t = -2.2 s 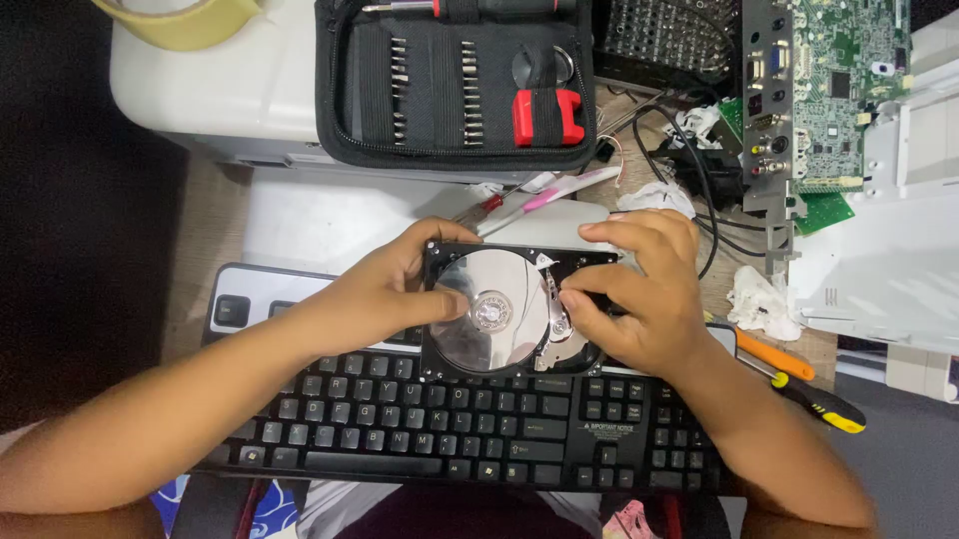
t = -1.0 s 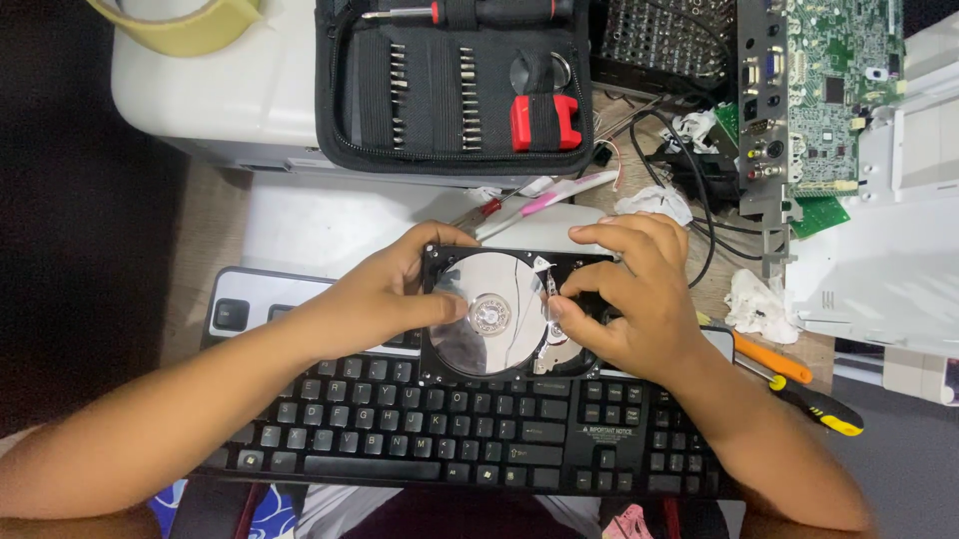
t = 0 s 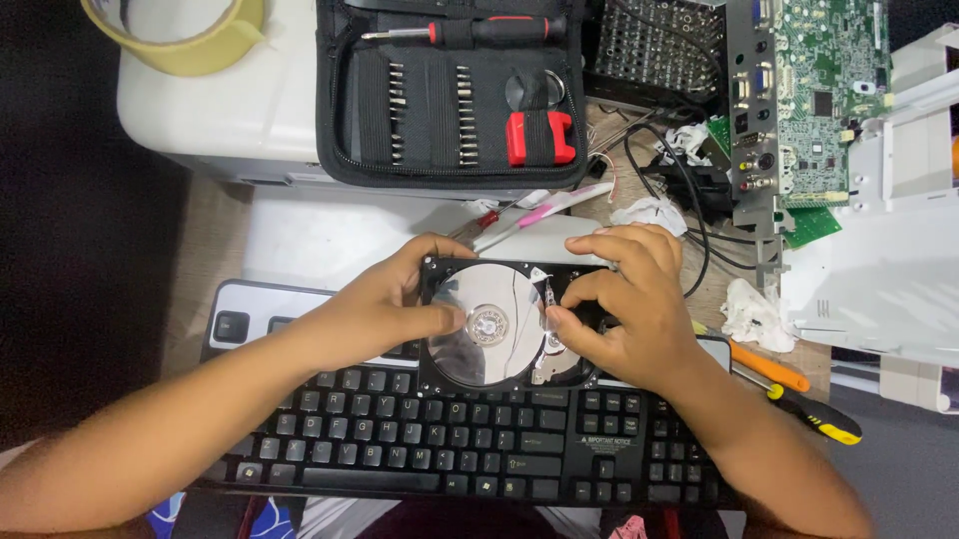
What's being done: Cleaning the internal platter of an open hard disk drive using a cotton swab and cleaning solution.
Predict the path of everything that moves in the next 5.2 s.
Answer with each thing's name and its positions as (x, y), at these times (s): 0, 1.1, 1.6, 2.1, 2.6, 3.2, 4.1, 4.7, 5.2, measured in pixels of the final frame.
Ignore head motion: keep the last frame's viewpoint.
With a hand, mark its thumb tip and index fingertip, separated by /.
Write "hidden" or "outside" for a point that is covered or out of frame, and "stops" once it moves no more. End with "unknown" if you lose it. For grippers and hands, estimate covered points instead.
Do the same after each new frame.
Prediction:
right hand: (545, 302)/(568, 304) (544, 303)/(570, 303) (543, 304)/(563, 300) (542, 307)/(560, 301) (542, 321)/(550, 318) (549, 312)/(540, 254) stops

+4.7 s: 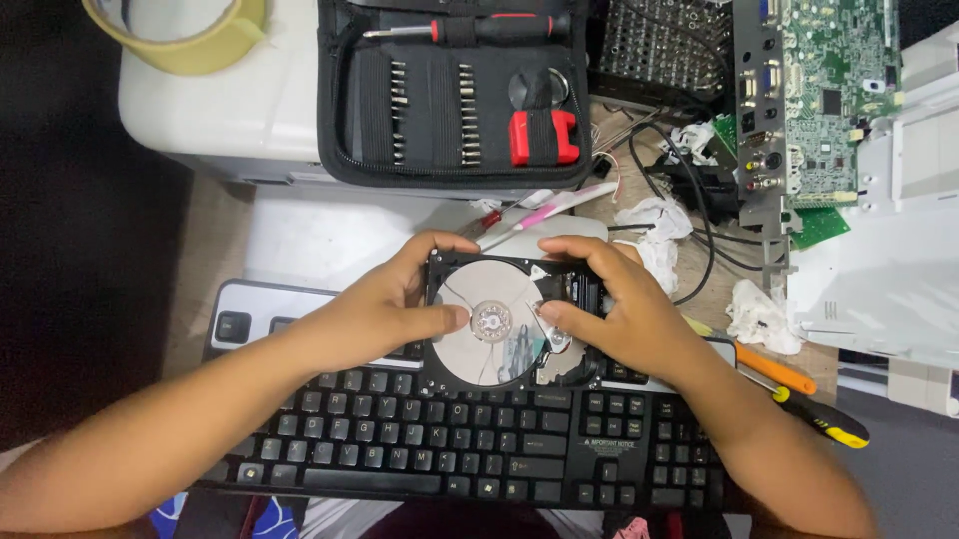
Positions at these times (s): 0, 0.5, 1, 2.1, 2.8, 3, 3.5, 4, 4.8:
right hand: (549, 316)/(547, 246) (552, 310)/(546, 247) (548, 315)/(548, 246) (553, 318)/(546, 250) (554, 318)/(546, 252) (552, 320)/(544, 252) (546, 325)/(545, 251) (553, 323)/(545, 249) (565, 333)/(542, 251)

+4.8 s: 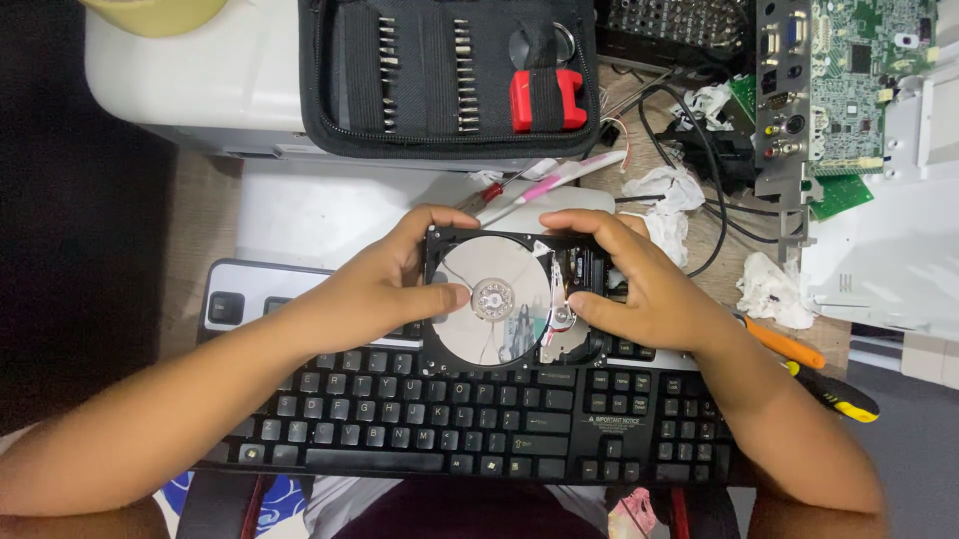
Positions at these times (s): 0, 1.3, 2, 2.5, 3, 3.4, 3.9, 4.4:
right hand: (573, 309)/(550, 222) (566, 310)/(549, 215) (565, 302)/(549, 215) (565, 314)/(551, 217) (563, 320)/(551, 216) (563, 332)/(553, 218) (568, 361)/(548, 222) (570, 360)/(551, 223)

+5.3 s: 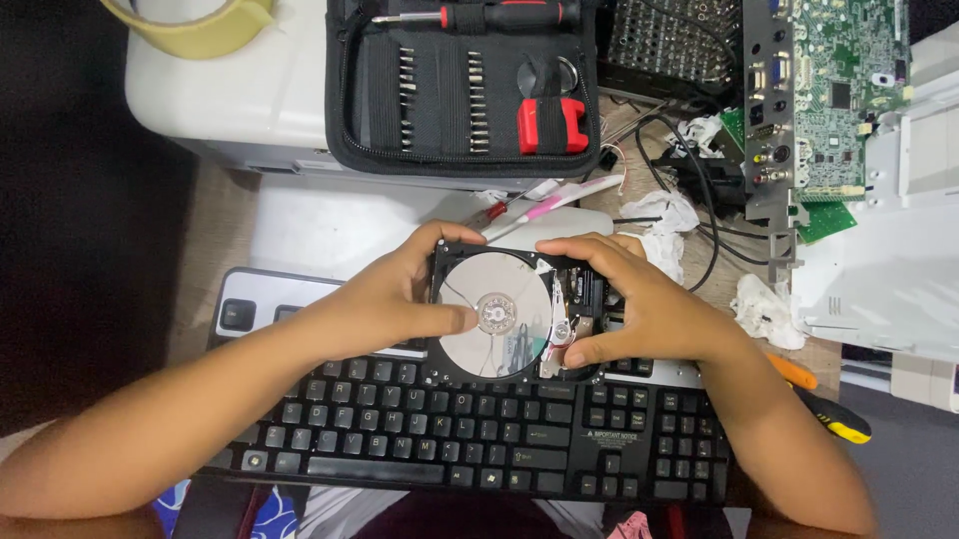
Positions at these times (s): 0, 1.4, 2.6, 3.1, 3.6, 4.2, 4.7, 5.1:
left hand: (468, 319)/(483, 241) (464, 263)/(477, 239) (476, 316)/(486, 240) (467, 308)/(486, 242) (461, 295)/(479, 243) (466, 296)/(483, 237) (466, 314)/(487, 241) (463, 294)/(485, 238)

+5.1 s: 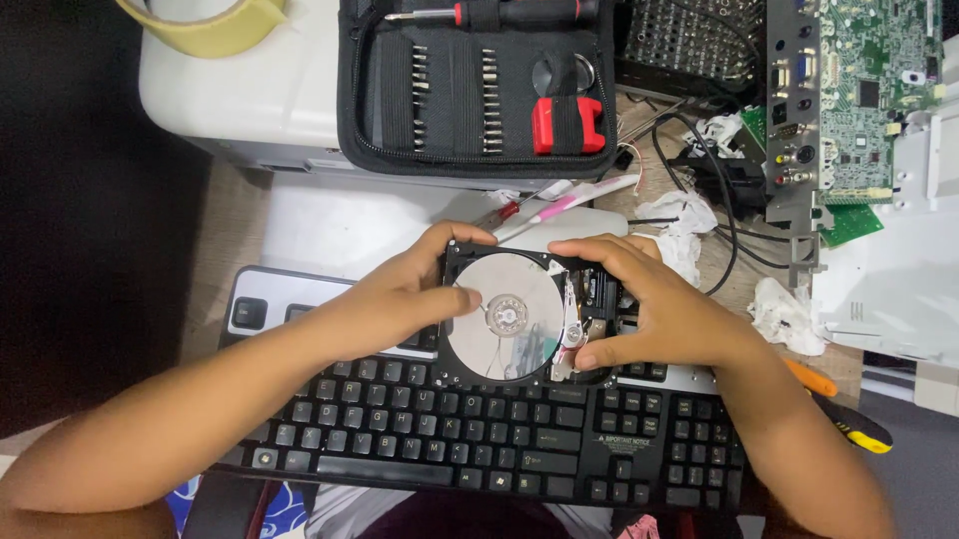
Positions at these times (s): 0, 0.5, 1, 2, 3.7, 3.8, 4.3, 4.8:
open hard disk drive: (529, 316) (527, 316) (518, 340) (568, 363) (448, 403) (448, 403) (504, 331) (522, 305)
left hand: (474, 295)/(496, 238) (476, 309)/(496, 242) (474, 325)/(488, 258) (340, 466)/(361, 387) outside/(179, 537) (252, 523)/(267, 474) (480, 318)/(429, 255) (458, 263)/(437, 254)
right hand: (574, 374)/(558, 246) (571, 373)/(555, 248) (565, 388)/(547, 262) (613, 354)/(620, 258) outside (849, 506)/(863, 534) (588, 284)/(605, 223) (610, 249)/(605, 204)

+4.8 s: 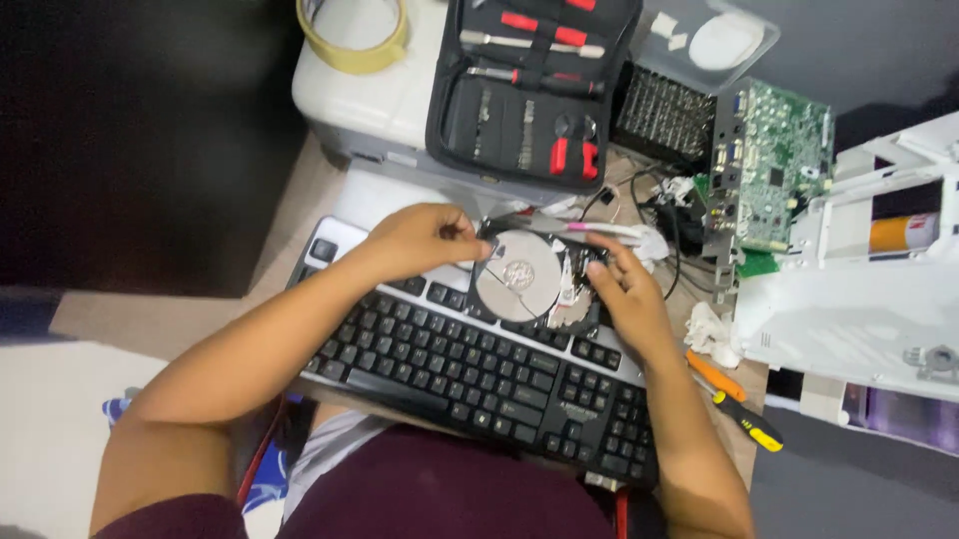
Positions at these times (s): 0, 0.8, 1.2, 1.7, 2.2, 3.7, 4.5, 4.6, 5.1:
open hard disk drive: (535, 280) (531, 264) (529, 265) (528, 266) (529, 267) (530, 266) (527, 266) (526, 264) (515, 265)
pink and white toothbrush: (581, 226) (581, 226) (581, 226) (581, 226) (581, 226) (579, 242) (588, 256) (578, 266) (551, 265)
left hand: (485, 256)/(465, 252) (468, 249)/(473, 221) (469, 248)/(472, 220) (469, 250)/(472, 220) (470, 249)/(473, 220) (469, 250)/(471, 222) (467, 253)/(471, 224) (467, 251)/(470, 223) (457, 235)/(470, 224)
right hand: (595, 271)/(594, 239) (580, 279)/(576, 251) (579, 280)/(576, 249) (580, 280)/(576, 247) (581, 279)/(576, 248) (598, 260)/(595, 235) (607, 269)/(616, 266) (600, 273)/(610, 272) (580, 291)/(564, 270)

